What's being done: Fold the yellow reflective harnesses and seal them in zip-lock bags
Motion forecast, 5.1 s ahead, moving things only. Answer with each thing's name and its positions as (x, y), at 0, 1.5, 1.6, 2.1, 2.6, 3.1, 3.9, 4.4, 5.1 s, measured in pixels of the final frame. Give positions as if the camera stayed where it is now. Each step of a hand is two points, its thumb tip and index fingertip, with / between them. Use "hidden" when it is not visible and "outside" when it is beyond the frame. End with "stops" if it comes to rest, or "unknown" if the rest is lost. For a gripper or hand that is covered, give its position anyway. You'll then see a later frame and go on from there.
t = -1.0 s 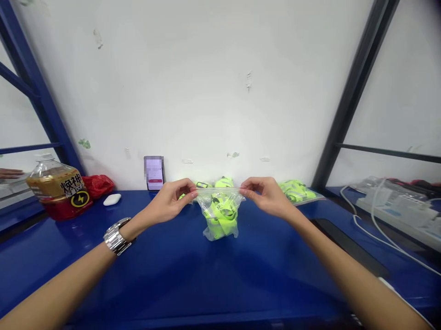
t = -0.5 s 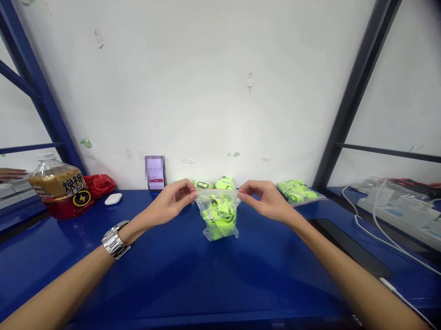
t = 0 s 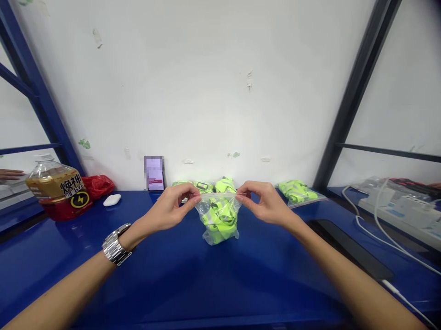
left hand: (200, 199)/(199, 201) (211, 202)/(211, 205) (211, 203)/(210, 205) (216, 204)/(213, 209) (200, 209)/(210, 211) (205, 197)/(211, 202) (201, 203)/(216, 202) (211, 197)/(215, 202) (205, 198)/(205, 203)
right hand: (239, 197)/(240, 202) (230, 202)/(229, 206) (230, 203)/(229, 207) (226, 205)/(226, 209) (231, 205)/(226, 211) (226, 197)/(224, 200) (232, 200)/(227, 203) (240, 196)/(236, 200) (248, 197)/(244, 200)

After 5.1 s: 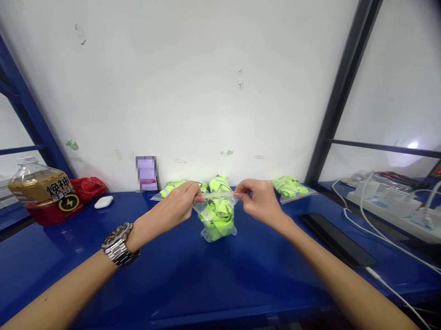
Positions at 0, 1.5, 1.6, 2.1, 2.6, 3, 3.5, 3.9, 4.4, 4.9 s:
zip-lock bag packed with a folded yellow harness: (218, 217) (228, 194) (229, 194) (228, 197) (256, 176) (239, 186) stops
yellow reflective harness with black buckle: (289, 188) (289, 188) (289, 188) (289, 188) (289, 188) (289, 188) (284, 183) (230, 179) (191, 217) (183, 214)
clear zip-lock bag: (293, 190) (293, 190) (293, 190) (293, 190) (293, 190) (293, 190) (288, 185) (232, 181) (194, 220) (186, 217)
left hand: (197, 197)/(197, 202) (201, 205)/(202, 214) (210, 214)/(209, 222) (212, 213)/(207, 223) (204, 211)/(198, 223) (211, 221)/(203, 232) (211, 224)/(204, 234) (210, 225)/(205, 234) (209, 220)/(202, 230) (206, 218)/(209, 221)
right hand: (240, 195)/(236, 198) (245, 176)/(248, 187) (245, 177)/(246, 186) (243, 185)/(244, 191) (266, 186)/(265, 184) (244, 195)/(246, 200) (283, 190)/(282, 184) (249, 177)/(251, 169) (215, 208)/(218, 216) (212, 220)/(209, 217)

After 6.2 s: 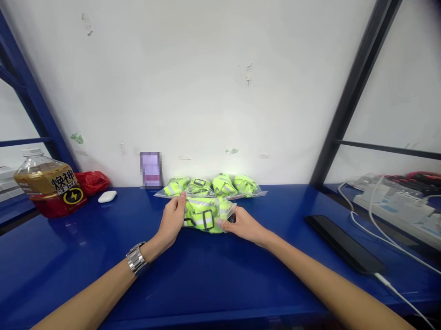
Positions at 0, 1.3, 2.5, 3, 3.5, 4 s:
yellow reflective harness with black buckle: (205, 215) (221, 201) (228, 212) (222, 230) (222, 230) (221, 241)
clear zip-lock bag: (207, 215) (188, 200) (169, 182) (214, 188) (274, 177) (288, 194)
left hand: (186, 194)/(188, 207) (166, 182)/(162, 195) (132, 170)/(136, 187) (177, 162)/(177, 184) (218, 212)/(217, 203) (217, 230)/(212, 214)
right hand: (217, 226)/(212, 206) (228, 199)/(230, 196) (238, 200)/(238, 200) (257, 176)/(245, 176) (288, 180)/(297, 180) (295, 192)/(318, 185)

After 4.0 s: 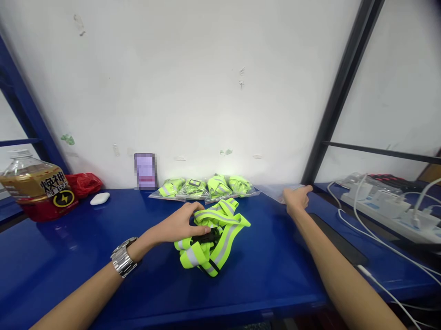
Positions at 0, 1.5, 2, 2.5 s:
yellow reflective harness with black buckle: (211, 237) (213, 200) (207, 185) (211, 204)
left hand: (210, 229)/(205, 214) (152, 146)/(142, 147) unknown
right hand: (285, 191)/(307, 184) (248, 207)/(239, 193) (275, 188)/(276, 192) (239, 195)/(229, 190)

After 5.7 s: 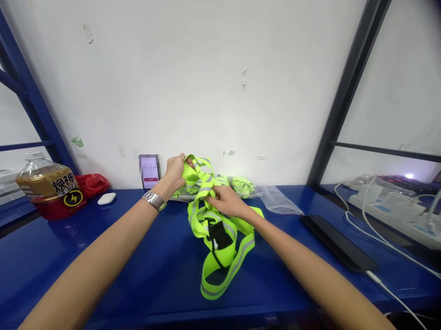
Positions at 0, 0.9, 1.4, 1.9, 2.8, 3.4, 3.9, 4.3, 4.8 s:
yellow reflective harness with black buckle: (215, 220) (224, 188) (217, 194) (208, 192) (206, 194) (205, 201) stops
left hand: (186, 155)/(186, 157) (205, 216)/(207, 207) (185, 202)/(181, 204) (193, 170)/(193, 175) (207, 198)/(204, 203) (207, 205)/(203, 217) (209, 208)/(203, 217) (205, 204)/(199, 215) (200, 198)/(194, 212)
right hand: (208, 198)/(218, 201) (235, 158)/(241, 163) (250, 160)/(259, 162) (216, 196)/(219, 184) unknown

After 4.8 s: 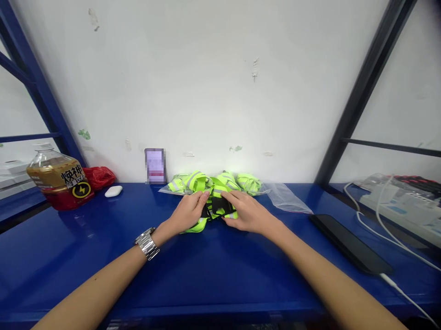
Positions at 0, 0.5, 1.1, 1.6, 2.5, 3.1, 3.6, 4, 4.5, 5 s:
yellow reflective harness with black buckle: (212, 198) (210, 198) (210, 199) (209, 200) (218, 201) (219, 201) (220, 192) (224, 195) (219, 204) (221, 205)
left hand: (208, 193)/(201, 206) (198, 185)/(190, 202) (204, 190)/(197, 207) (203, 190)/(196, 207) (226, 222)/(225, 231) (209, 181)/(211, 182) (209, 183)/(210, 187) (211, 201)/(214, 200) (210, 225)/(211, 225) (228, 248)/(208, 247)
right hand: (229, 215)/(222, 196) (231, 211)/(227, 189) (227, 218)/(221, 195) (227, 217)/(220, 194) (226, 204)/(229, 186) (222, 208)/(221, 187) (232, 186)/(220, 184) (236, 199)/(231, 198) (235, 236)/(221, 230) (231, 237)/(223, 235)

